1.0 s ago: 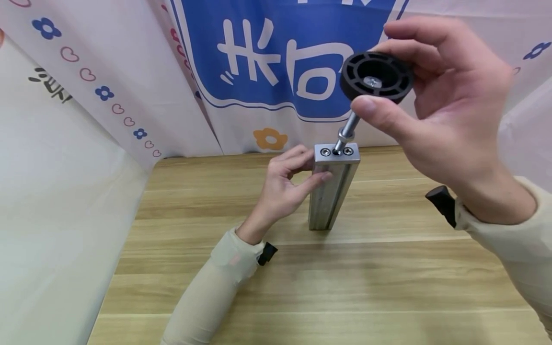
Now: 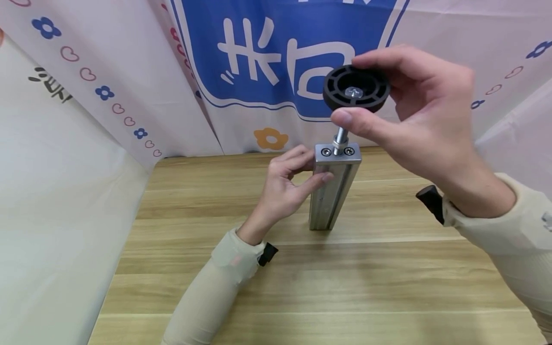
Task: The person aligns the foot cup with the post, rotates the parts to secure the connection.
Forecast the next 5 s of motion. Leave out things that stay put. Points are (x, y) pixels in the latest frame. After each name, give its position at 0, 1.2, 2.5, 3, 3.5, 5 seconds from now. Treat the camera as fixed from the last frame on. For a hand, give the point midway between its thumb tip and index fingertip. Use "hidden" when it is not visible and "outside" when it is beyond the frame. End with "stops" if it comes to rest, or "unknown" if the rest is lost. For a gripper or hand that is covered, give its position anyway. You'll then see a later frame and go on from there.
right hand: (338, 92) (350, 85) (354, 81) (341, 85) (356, 84) (352, 85)

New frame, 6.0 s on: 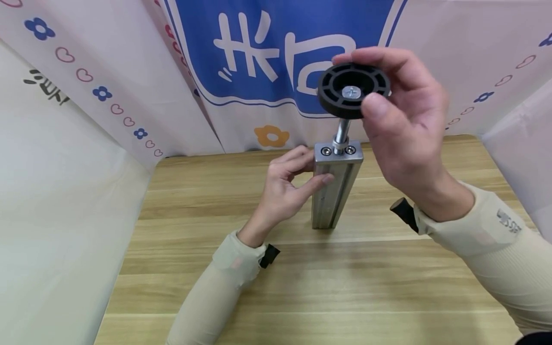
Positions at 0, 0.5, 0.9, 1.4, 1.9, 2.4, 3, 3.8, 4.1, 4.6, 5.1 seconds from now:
right hand: (352, 81) (351, 82) (338, 85) (362, 71) (362, 74) (344, 81) (366, 70) (346, 75) (349, 75) (367, 68) (349, 73)

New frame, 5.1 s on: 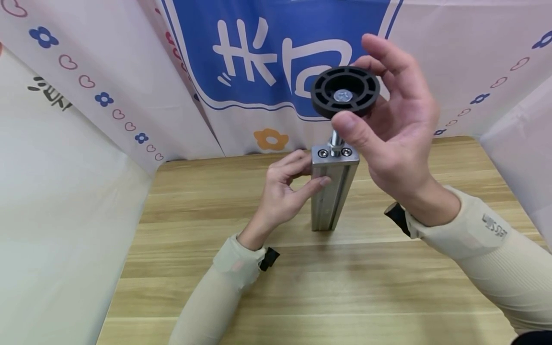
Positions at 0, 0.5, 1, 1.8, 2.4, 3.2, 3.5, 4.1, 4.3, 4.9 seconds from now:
right hand: (342, 77) (355, 73) (353, 75) (353, 75) (352, 78) (347, 80) (359, 77) (348, 83) (342, 82) (364, 71)

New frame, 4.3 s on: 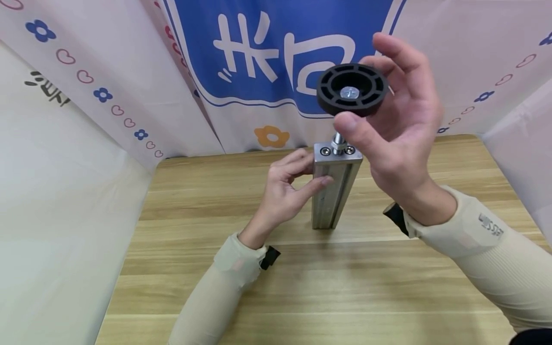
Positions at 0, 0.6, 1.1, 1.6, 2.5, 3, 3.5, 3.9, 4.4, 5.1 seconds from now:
right hand: (347, 78) (370, 67) (366, 71) (359, 73) (348, 76) (356, 75) (361, 72) (352, 77) (355, 77) (356, 79)

